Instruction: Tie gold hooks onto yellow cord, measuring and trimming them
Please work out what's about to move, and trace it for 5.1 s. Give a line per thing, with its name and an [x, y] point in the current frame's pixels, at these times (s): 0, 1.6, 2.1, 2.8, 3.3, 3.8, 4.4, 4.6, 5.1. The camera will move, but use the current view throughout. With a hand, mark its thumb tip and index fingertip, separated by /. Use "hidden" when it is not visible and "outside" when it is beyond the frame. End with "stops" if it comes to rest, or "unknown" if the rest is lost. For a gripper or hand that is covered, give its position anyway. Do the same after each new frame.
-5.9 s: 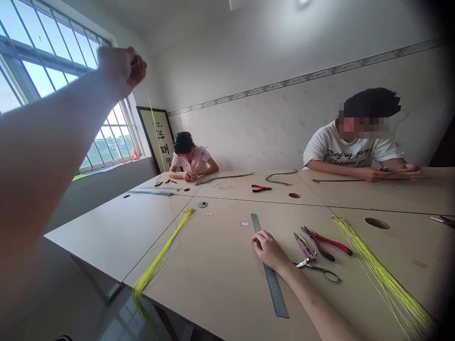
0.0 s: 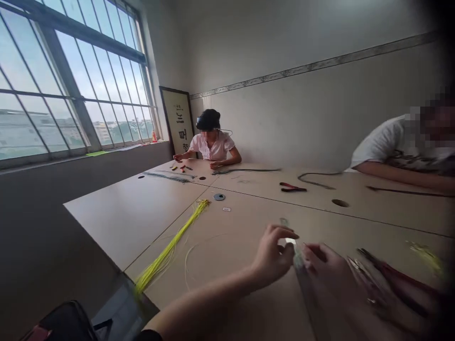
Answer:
single yellow cord with gold hook: hidden hidden hidden [122, 240] [163, 238] [169, 239] hidden hidden hidden

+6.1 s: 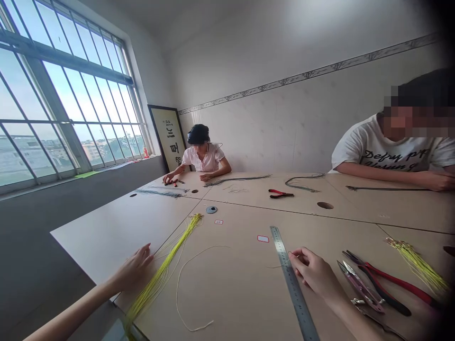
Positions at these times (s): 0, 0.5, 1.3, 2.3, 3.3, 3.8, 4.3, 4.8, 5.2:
single yellow cord with gold hook: [188, 261] [188, 260] [189, 260] [188, 260] [187, 263] [188, 262] [206, 254] stops
left hand: [154, 256]/[154, 249] [146, 269]/[151, 260] [138, 293]/[143, 276] [134, 301]/[140, 286] [150, 302]/[162, 279] [262, 334]/[273, 309] [271, 245]/[274, 242] [286, 255]/[287, 270] [286, 258]/[283, 270]

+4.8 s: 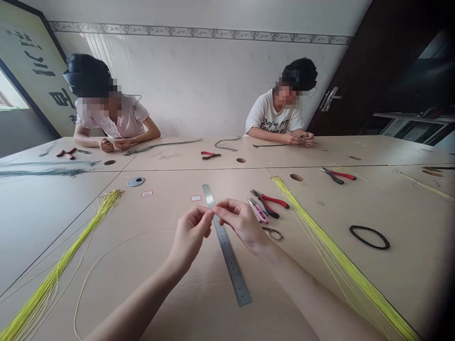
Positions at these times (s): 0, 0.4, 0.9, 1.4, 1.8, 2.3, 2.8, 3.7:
single yellow cord with gold hook: [114, 249] [109, 249] [107, 252] [104, 250] [102, 250] [102, 250] [101, 252] [109, 249]
left hand: [213, 209]/[214, 222] [213, 212]/[211, 224] [216, 213]/[214, 225] [214, 214]/[214, 224] [213, 216]/[213, 226] [211, 220]/[210, 228] [212, 219]/[212, 228] [213, 215]/[212, 225]
right hand: [213, 208]/[212, 212] [220, 202]/[216, 213] [217, 202]/[214, 210] [213, 209]/[214, 216] [213, 210]/[213, 218] [215, 214]/[215, 222] [218, 215]/[219, 223] [221, 207]/[220, 214]

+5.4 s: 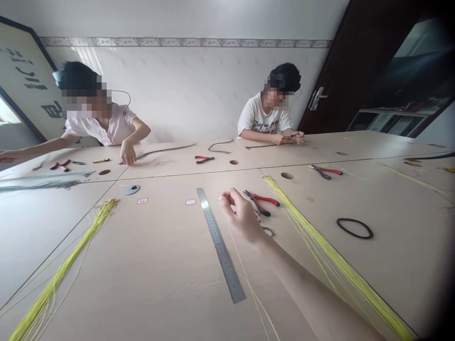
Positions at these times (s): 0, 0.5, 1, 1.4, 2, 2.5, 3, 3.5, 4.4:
single yellow cord with gold hook: [249, 282] [221, 278] [216, 267] [214, 293] [198, 316] [201, 309] [202, 313] [198, 308] [191, 295]
red and black pliers: [260, 201] [260, 201] [260, 201] [260, 201] [260, 201] [260, 201] [256, 199] [251, 196] [212, 221]
right hand: [221, 197]/[221, 202] [223, 195]/[221, 201] [225, 196]/[222, 201] [213, 215]/[211, 222] [206, 227]/[205, 234] [214, 219]/[215, 223] [252, 203]/[261, 199] [253, 202]/[257, 199] [217, 228]/[210, 222]

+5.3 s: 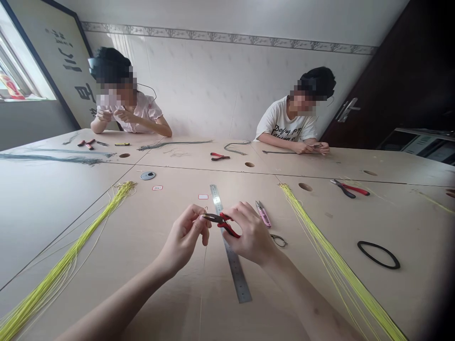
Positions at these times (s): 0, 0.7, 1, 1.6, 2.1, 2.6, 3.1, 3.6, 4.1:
single yellow cord with gold hook: [202, 294] [202, 293] [203, 289] [202, 289] [202, 278] [175, 277] [180, 268] [193, 280] [179, 281]
red and black pliers: [222, 222] [222, 222] [222, 222] [222, 220] [220, 219] [215, 221] [214, 223] [210, 230] [214, 224]
left hand: [205, 214]/[206, 225] [203, 214]/[205, 225] [203, 214]/[205, 224] [202, 214]/[204, 224] [206, 219]/[204, 230] [178, 209]/[177, 220] [188, 211]/[184, 225] [194, 232]/[196, 246] [184, 217]/[184, 236]
right hand: [227, 225]/[219, 219] [228, 223]/[220, 214] [229, 224]/[220, 214] [228, 222]/[220, 214] [228, 226]/[218, 216] [224, 228]/[217, 219] [218, 235]/[212, 233] [214, 246]/[210, 243] [215, 240]/[210, 236]

